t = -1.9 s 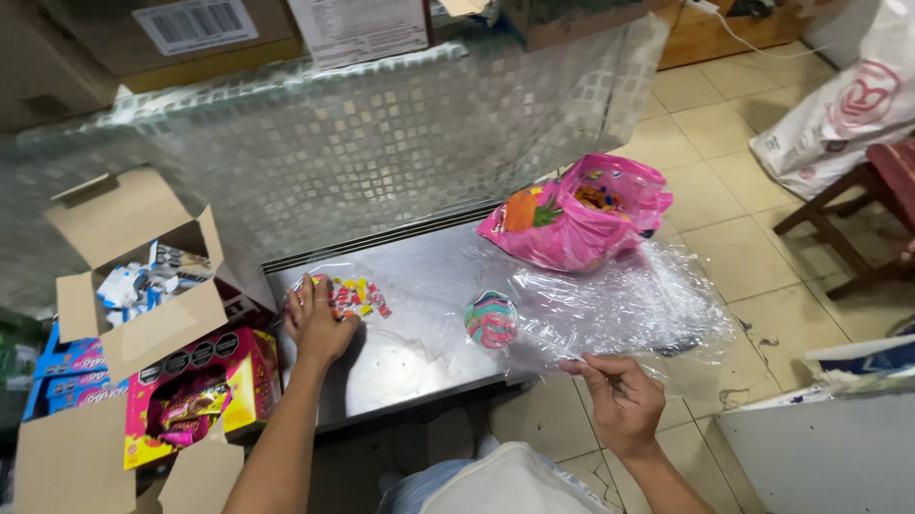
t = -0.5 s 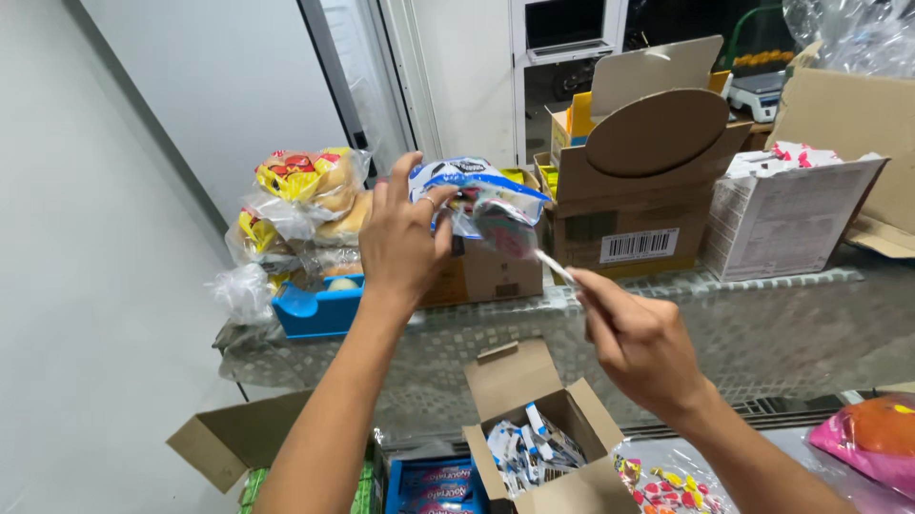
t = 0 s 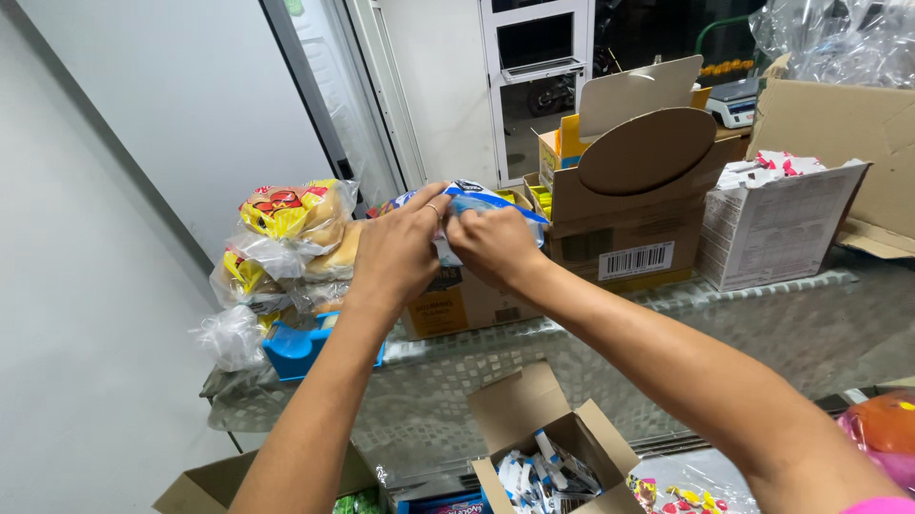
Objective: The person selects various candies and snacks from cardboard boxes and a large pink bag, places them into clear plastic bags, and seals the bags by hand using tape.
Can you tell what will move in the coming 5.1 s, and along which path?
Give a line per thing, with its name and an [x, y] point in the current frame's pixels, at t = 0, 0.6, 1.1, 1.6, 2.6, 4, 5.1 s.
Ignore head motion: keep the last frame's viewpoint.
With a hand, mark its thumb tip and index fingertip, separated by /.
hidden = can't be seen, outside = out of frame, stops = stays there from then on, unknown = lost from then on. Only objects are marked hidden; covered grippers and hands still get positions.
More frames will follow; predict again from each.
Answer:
handful of small wrapped candies: [689, 501] [689, 501] [689, 501] [689, 501] outside outside hidden
clear cellophane cone bag: [701, 485] [701, 485] [701, 485] outside outside outside outside
left hand: [424, 242]/[448, 198] [469, 297]/[467, 250] outside outside outside outside outside
right hand: [470, 232]/[455, 211] [595, 448]/[580, 424] outside outside outside outside outside

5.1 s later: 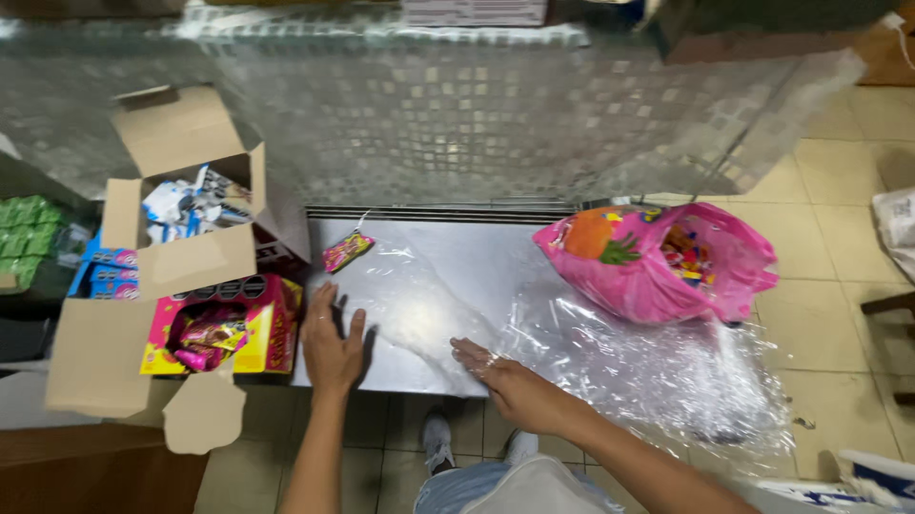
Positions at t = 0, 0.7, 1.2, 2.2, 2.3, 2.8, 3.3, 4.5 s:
pink and yellow wrapped snack bar: [346, 251] [339, 250] [367, 283] [467, 434] [413, 437] [200, 332] hidden hidden
clear cellophane cone bag: [415, 303] [443, 298] [467, 317] [469, 278] [469, 278] [469, 278] [469, 278] [557, 426]
left hand: [360, 310]/[338, 286] [379, 321]/[359, 296] [391, 319]/[351, 283] [456, 414]/[462, 406] [408, 420]/[411, 411] [217, 318]/[210, 313] [264, 339]/[271, 309] [433, 332]/[430, 314]
right hand: [497, 384]/[454, 356] [374, 262]/[368, 233] [397, 288]/[399, 277] [506, 437]/[513, 410] [472, 443]/[473, 406] [335, 394]/[333, 382] [379, 411]/[378, 400] outside

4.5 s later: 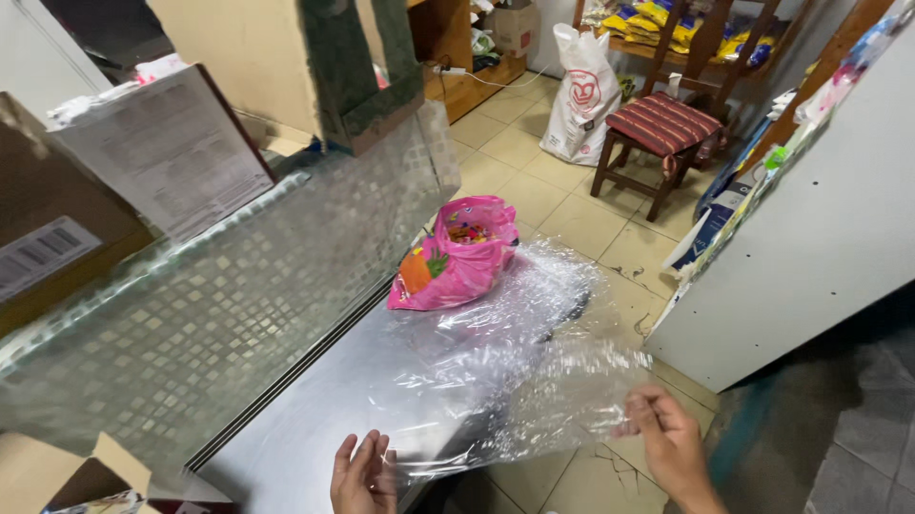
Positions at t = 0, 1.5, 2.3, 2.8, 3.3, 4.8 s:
clear cellophane cone bag: [508, 407] [513, 325] [506, 295] [522, 252] [522, 252] hidden
large pink candy bag: [455, 257] [455, 257] [455, 257] [449, 262] [438, 237] [453, 250]
left hand: [368, 441]/[354, 435] [497, 406]/[465, 339] [531, 381]/[486, 330] [483, 299]/[473, 280] [457, 280]/[455, 268] outside
right hand: [634, 402]/[622, 405] [604, 323]/[605, 325] [513, 336]/[509, 278] [570, 344]/[515, 324] [527, 332]/[485, 305] unknown

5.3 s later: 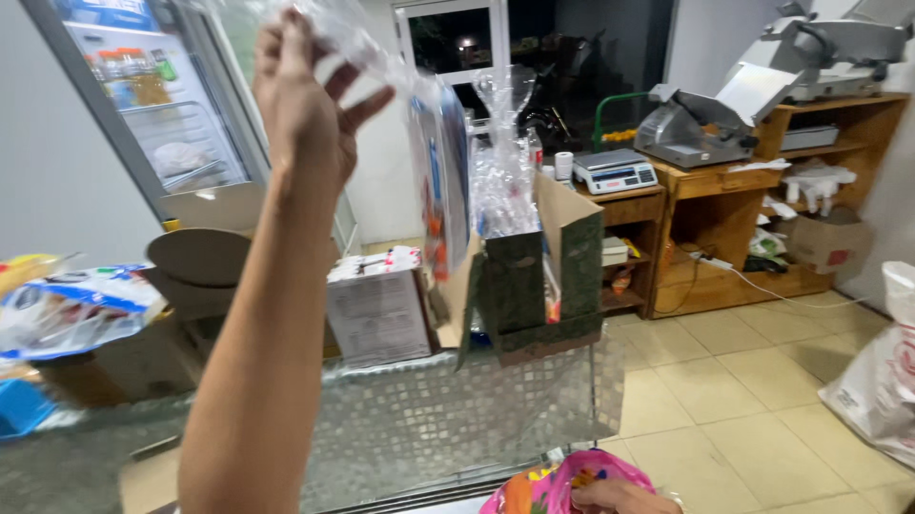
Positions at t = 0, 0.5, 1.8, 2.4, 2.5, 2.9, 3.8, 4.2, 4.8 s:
cellophane cone filled with sweets: [433, 164] outside outside outside outside outside outside outside outside
left hand: [297, 27]/[311, 39] [349, 508]/outside outside outside outside outside outside outside outside
right hand: outside/[575, 506] outside outside outside outside outside outside outside outside

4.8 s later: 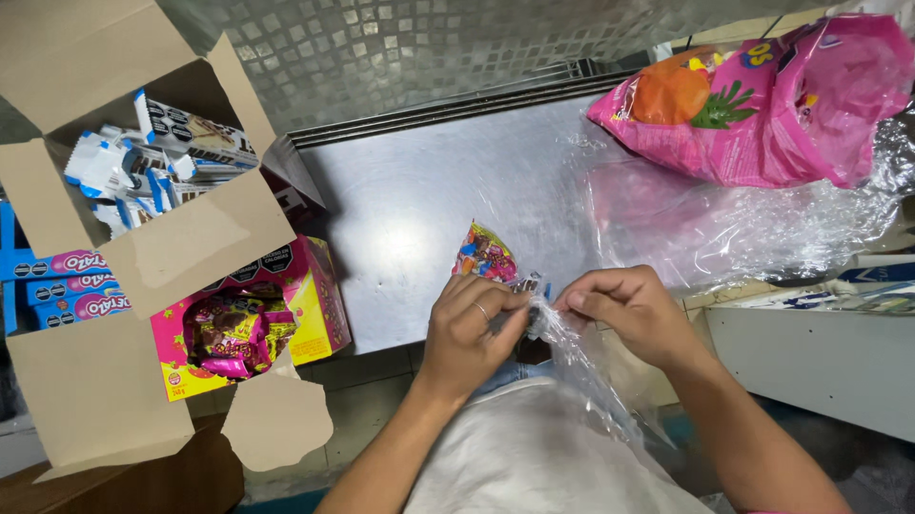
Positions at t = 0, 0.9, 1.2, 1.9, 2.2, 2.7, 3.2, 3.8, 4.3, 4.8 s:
cellophane cone filled with sweets: [508, 278] [485, 275] [469, 265] [472, 266] [478, 266] [463, 266] [553, 291] [550, 309] [553, 317] [560, 338]
left hand: [525, 302]/[521, 307] [526, 295]/[515, 308] [502, 283]/[498, 293] [506, 289]/[502, 298] [511, 287]/[504, 296] [488, 283]/[488, 286] [523, 296]/[537, 283] [544, 314]/[555, 294] [562, 315]/[557, 317] [563, 324]/[568, 311]
right hand: [565, 304]/[557, 305] [537, 299]/[539, 306] [570, 296]/[570, 311] [525, 287]/[524, 293] [535, 287]/[540, 297] [520, 305]/[521, 276] [532, 203]/[533, 210] [551, 288]/[567, 295] [566, 293]/[574, 295] [613, 289]/[612, 289]

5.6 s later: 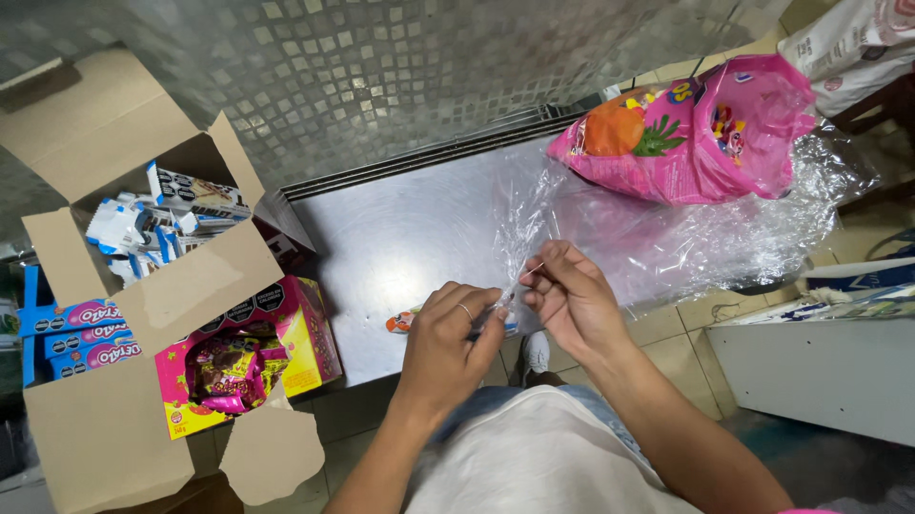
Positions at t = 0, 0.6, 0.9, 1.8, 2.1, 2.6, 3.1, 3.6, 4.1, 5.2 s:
cellophane cone filled with sweets: [493, 311] [481, 298] [486, 300] [472, 295] [484, 296] [479, 286] [477, 291] [456, 298] [462, 284] [466, 280]
left hand: [500, 308]/[503, 299] [482, 267]/[480, 257] [485, 269]/[495, 293] [474, 286]/[498, 278] [482, 278]/[480, 221] [447, 275]/[475, 225] [429, 259]/[454, 271] [449, 272]/[449, 289] [416, 248]/[434, 270] [407, 252]/[410, 266]
right hand: [546, 251]/[542, 252] [517, 283]/[518, 284] [498, 280]/[516, 282] [481, 283]/[492, 259] [506, 264]/[494, 255] [495, 254]/[476, 257] [499, 255]/[513, 237] [472, 263]/[490, 270] [487, 255]/[503, 262] [535, 208]/[524, 230]

